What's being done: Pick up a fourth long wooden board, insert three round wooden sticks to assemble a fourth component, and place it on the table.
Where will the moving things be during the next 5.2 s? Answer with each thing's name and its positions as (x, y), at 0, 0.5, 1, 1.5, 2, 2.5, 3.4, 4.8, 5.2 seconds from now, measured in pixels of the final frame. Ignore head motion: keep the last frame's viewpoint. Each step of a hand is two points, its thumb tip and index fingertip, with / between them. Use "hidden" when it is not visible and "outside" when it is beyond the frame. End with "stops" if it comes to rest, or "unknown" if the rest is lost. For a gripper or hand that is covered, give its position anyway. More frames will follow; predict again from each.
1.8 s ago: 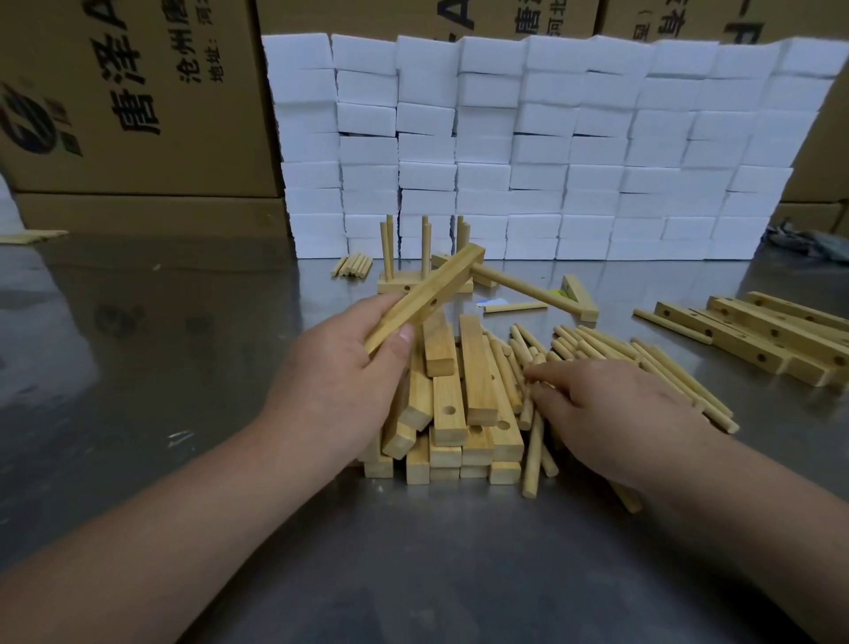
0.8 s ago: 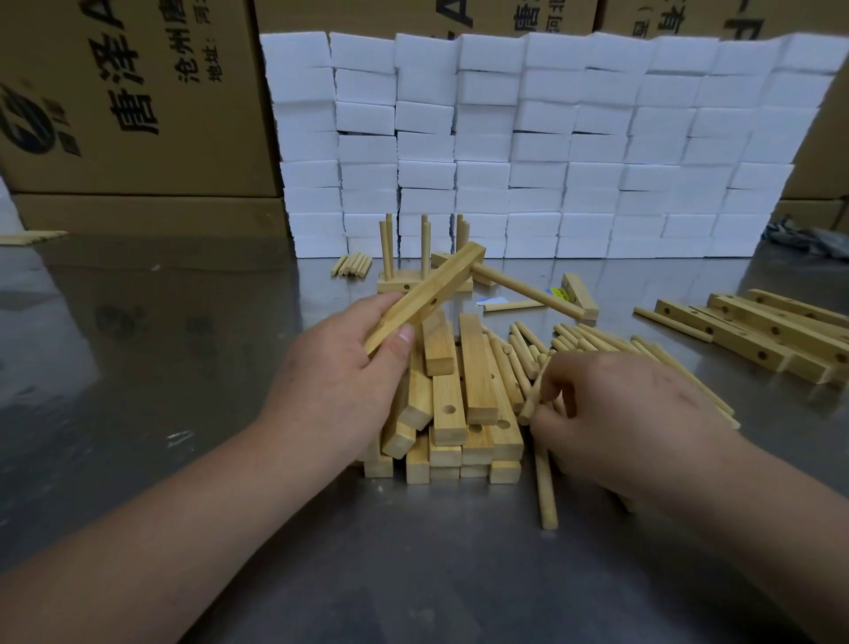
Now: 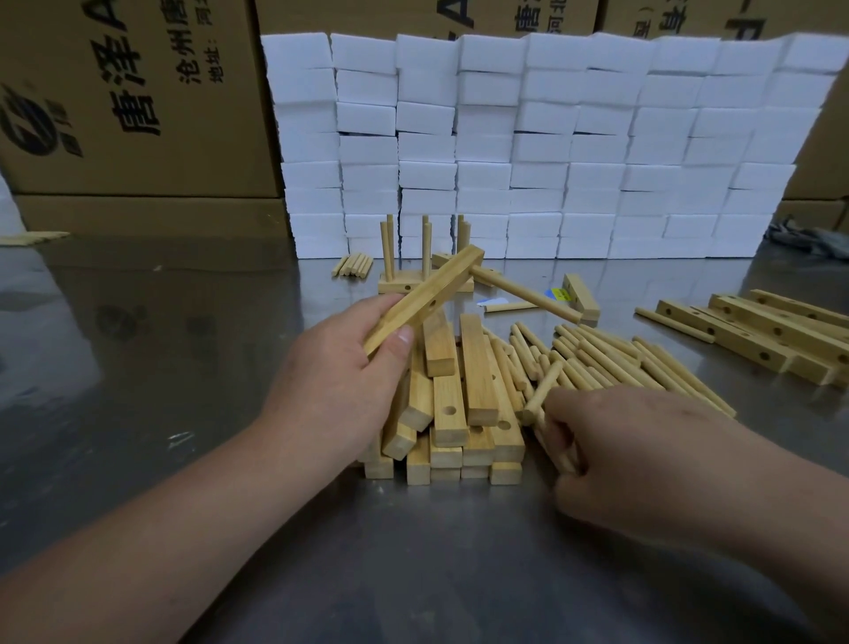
long wooden board with holes: (424, 299) (438, 295) (443, 292) (455, 282) (444, 283) (456, 288) (467, 273) (419, 263) (420, 269)
round wooden stick: (527, 293) (554, 279) (558, 294) (586, 277) (565, 271) (582, 281) (596, 256) (517, 189) (518, 206)
round wooden stick: (558, 453) (496, 343) (502, 337) (517, 332) (509, 326) (520, 334) (529, 312) (495, 252) (497, 264)
left hand: (407, 324)/(420, 288) (415, 310)/(442, 303) (415, 317)/(455, 287) (421, 308)/(458, 288) (415, 306)/(456, 284) (421, 316)/(446, 278) (444, 315)/(464, 266) (383, 279)/(428, 272) (395, 293)/(426, 279)
right hand: (529, 462)/(551, 445) (520, 375)/(480, 345) (533, 356)/(489, 328) (542, 327)/(506, 308) (531, 340)/(500, 312) (508, 343)/(490, 307) (549, 314)/(516, 351) (513, 361)/(485, 347) (513, 367)/(477, 351)

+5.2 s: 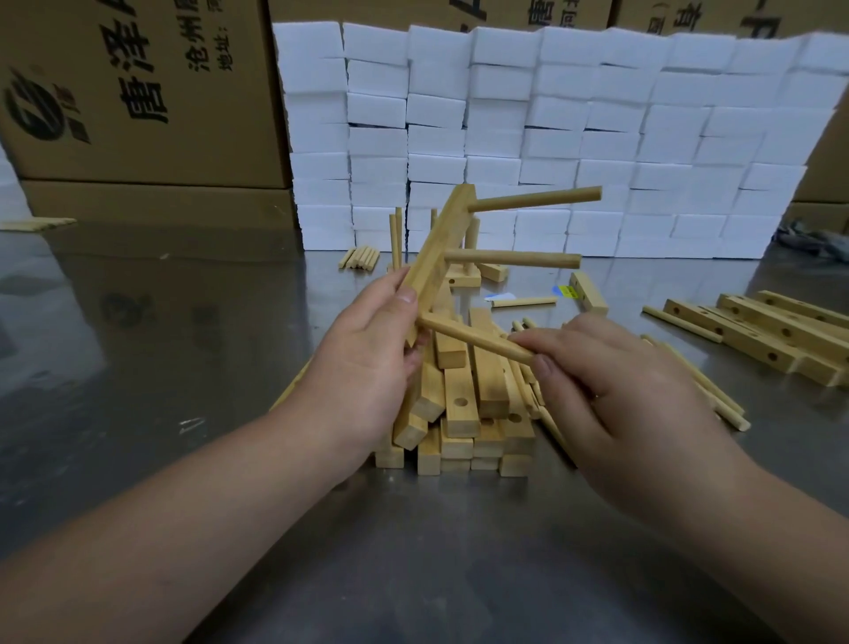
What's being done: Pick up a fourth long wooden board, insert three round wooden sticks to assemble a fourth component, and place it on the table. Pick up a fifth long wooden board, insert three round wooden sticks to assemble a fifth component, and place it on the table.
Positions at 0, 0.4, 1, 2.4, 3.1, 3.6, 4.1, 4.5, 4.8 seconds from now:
long wooden board with holes: (435, 260) (445, 254) (462, 244) (470, 243) hidden (392, 251) (421, 279) (432, 281) (448, 275)
round wooden stick: (536, 199) (541, 192) (584, 200) (576, 192) (485, 209) (439, 207) (460, 245) (466, 246) (480, 242)
round wooden stick: (512, 258) (520, 256) (543, 275) (548, 265) (445, 216) (397, 208) (421, 247) (429, 250) (446, 246)
round wooden stick: (491, 343) (497, 339) (501, 351) (523, 348) (386, 214) (344, 205) (373, 245) (385, 252) (404, 247)
left hand: (410, 284)/(440, 271) (417, 285)/(441, 274) (432, 292)/(468, 252) (428, 297)/(448, 257) (320, 243)/(360, 265) (319, 239)/(339, 257) (354, 273)/(366, 290) (392, 293)/(384, 299) (409, 283)/(399, 289)
right hand: (529, 358)/(491, 343) (526, 354)/(492, 332) (519, 363)/(490, 346) (529, 351)/(523, 328) (547, 358)/(528, 337) (545, 374)/(536, 394) (546, 386)/(519, 363) (539, 390)/(511, 369) (538, 394)/(509, 377)

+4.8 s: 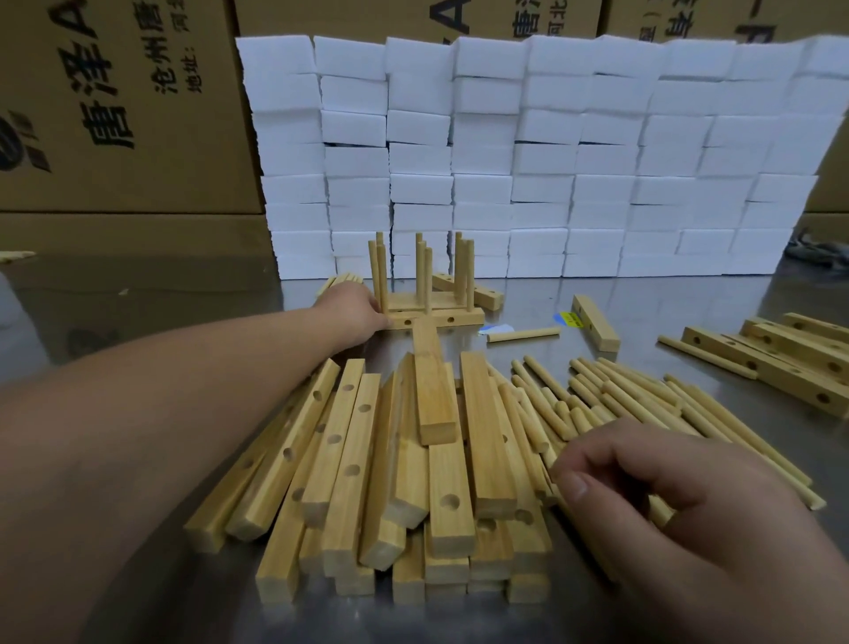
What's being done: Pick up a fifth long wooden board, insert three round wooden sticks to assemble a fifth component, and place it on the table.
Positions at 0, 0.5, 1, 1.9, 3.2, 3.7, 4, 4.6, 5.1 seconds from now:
round wooden stick: (382, 279) (361, 300) stops
long wooden board with holes: (432, 380) (432, 380) (432, 380) (386, 290) (440, 385) (460, 400) (467, 401) (425, 363) (435, 365)
round wooden stick: hidden hidden hidden (636, 384) (595, 354) (603, 369) (610, 372) (512, 468) (500, 500)
left hand: (393, 316)/(381, 322) (382, 304)/(360, 313) (376, 304)/(392, 327) (350, 329)/(375, 304) (397, 380)/(444, 345) (415, 411)/(478, 351) (423, 426)/(484, 357) (387, 386)/(447, 345) (414, 397)/(464, 374)
right hand: (562, 521)/(514, 479) (584, 488)/(554, 474) (544, 478)/(525, 431) (703, 384)/(607, 344) (640, 390)/(585, 345) (614, 400)/(577, 382) (635, 396)/(608, 438) (527, 499)/(463, 443) (506, 523)/(438, 462)

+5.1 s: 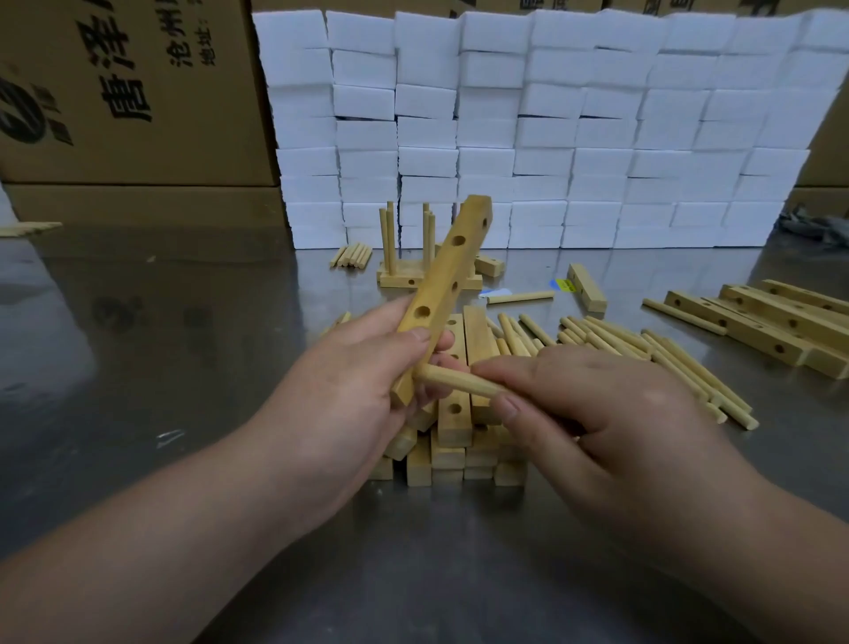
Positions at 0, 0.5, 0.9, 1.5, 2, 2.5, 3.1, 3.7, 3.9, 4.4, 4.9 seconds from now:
long wooden board with holes: (442, 295) (442, 285) (407, 279) (439, 301) (419, 283) (450, 276) (400, 278) (382, 279) (386, 281) (397, 283) (399, 286)
round wooden stick: (488, 389) (481, 395) (479, 369) (543, 356) (481, 386) (501, 407) (482, 364) (454, 351) (458, 358) (463, 370) (463, 375)
left hand: (424, 326)/(464, 306) (424, 321)/(472, 292) (396, 299)/(445, 315) (426, 318)/(470, 312) (412, 303)/(453, 287) (441, 316)/(485, 278) (381, 290)/(426, 281) (362, 293)/(404, 277) (369, 295)/(413, 284) (377, 297)/(414, 284) (379, 298)/(415, 282)
right hand: (491, 398)/(443, 368) (478, 388)/(458, 423) (483, 422)/(475, 367) (484, 374)/(472, 355) (467, 394)/(420, 360) (467, 421)/(453, 405) (583, 314)/(494, 319) (517, 403)/(515, 379) (514, 402)/(482, 350) (515, 394)/(512, 394) (591, 315)/(548, 296)

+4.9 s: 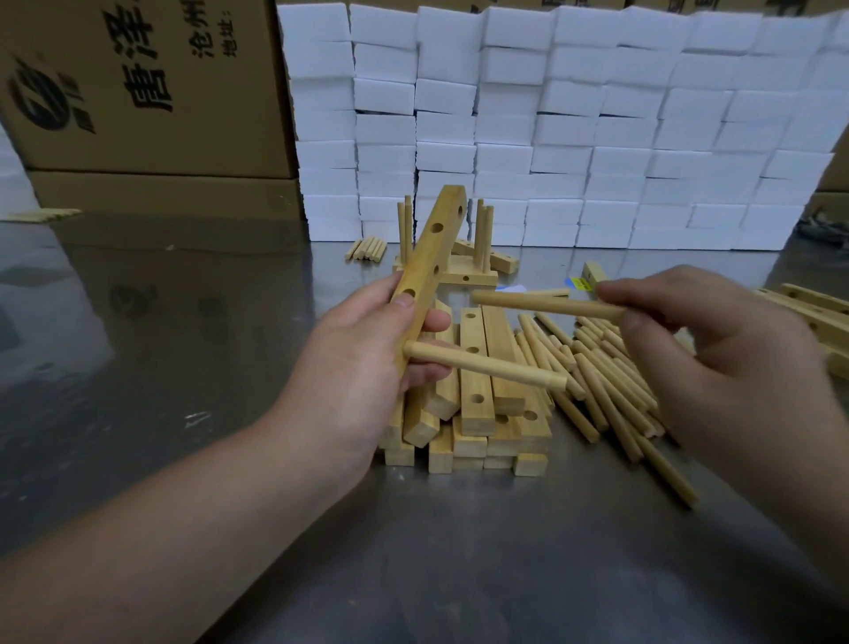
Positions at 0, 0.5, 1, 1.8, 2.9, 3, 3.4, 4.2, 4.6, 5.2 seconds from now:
long wooden board with holes: (426, 276) (444, 280) (457, 283) (465, 284) (456, 271) (452, 277) (438, 270) (440, 277) (453, 286) (474, 299)
round wooden stick: (487, 365) (498, 386) (503, 400) (505, 415) (503, 404) (498, 403) (479, 391) (470, 404) (464, 417) (475, 438)
round wooden stick: (554, 304) (531, 310) (540, 327) (543, 319) (533, 314) (539, 319) (521, 309) (515, 328) (524, 346) (543, 368)
left hand: (406, 288)/(443, 272) (421, 297)/(459, 266) (438, 295)/(479, 285) (448, 300)/(481, 256) (440, 285)/(480, 257) (437, 286)/(477, 266) (418, 282)/(453, 257) (418, 291)/(445, 254) (426, 300)/(464, 271) (445, 312)/(487, 280)
right hand: (617, 310)/(575, 290) (595, 323)/(567, 284) (558, 347)/(538, 303) (572, 340)/(541, 307) (556, 326)/(534, 294) (572, 346)/(545, 279) (560, 383)/(562, 388) (589, 380)/(617, 410) (629, 308)/(610, 334) (625, 310)/(597, 328)

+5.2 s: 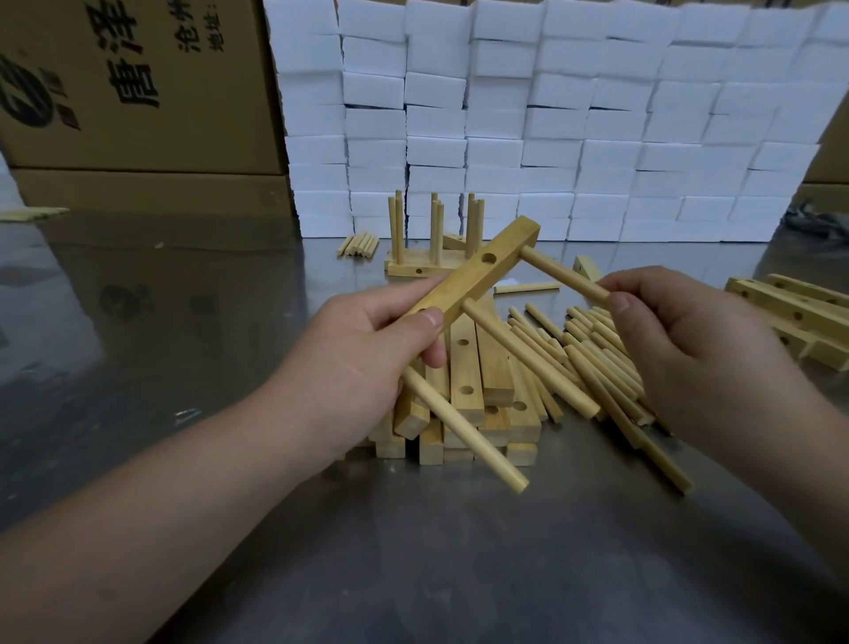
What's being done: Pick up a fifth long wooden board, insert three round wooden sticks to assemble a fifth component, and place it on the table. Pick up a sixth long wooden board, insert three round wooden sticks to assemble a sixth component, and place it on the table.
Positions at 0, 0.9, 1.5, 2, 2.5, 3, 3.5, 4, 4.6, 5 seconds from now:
long wooden board with holes: (462, 291) (475, 288) (445, 302) (494, 337) (516, 306) (446, 256) (411, 288) (437, 279) stops
round wooden stick: (464, 429) (477, 448) (407, 325) (370, 280) (417, 217) (345, 188) (368, 239) (393, 234) stops
round wooden stick: (531, 359) (541, 371) (511, 265) (514, 253) (512, 211) (430, 170) (413, 242) (434, 238) stops
round wooden stick: (581, 284) (594, 293) (605, 208) (649, 236) (620, 213) (525, 160) (461, 249) (477, 239) stops
left hand: (434, 304)/(474, 272) (455, 319)/(505, 285) (426, 303)/(450, 331) (461, 321)/(507, 356) (424, 299)/(421, 268) (363, 261)/(364, 235) (367, 279)/(361, 263) (396, 272)/(386, 252) (404, 271)/(393, 285) (401, 268)/(388, 272)
right hand: (611, 299)/(583, 318) (609, 286)/(576, 319) (624, 272)/(599, 251) (586, 366)/(566, 299) (587, 317)/(574, 275) (599, 288)/(607, 265) (607, 296)/(591, 285) (590, 329)/(564, 301) (702, 406)/(552, 323) (567, 321)/(551, 308)

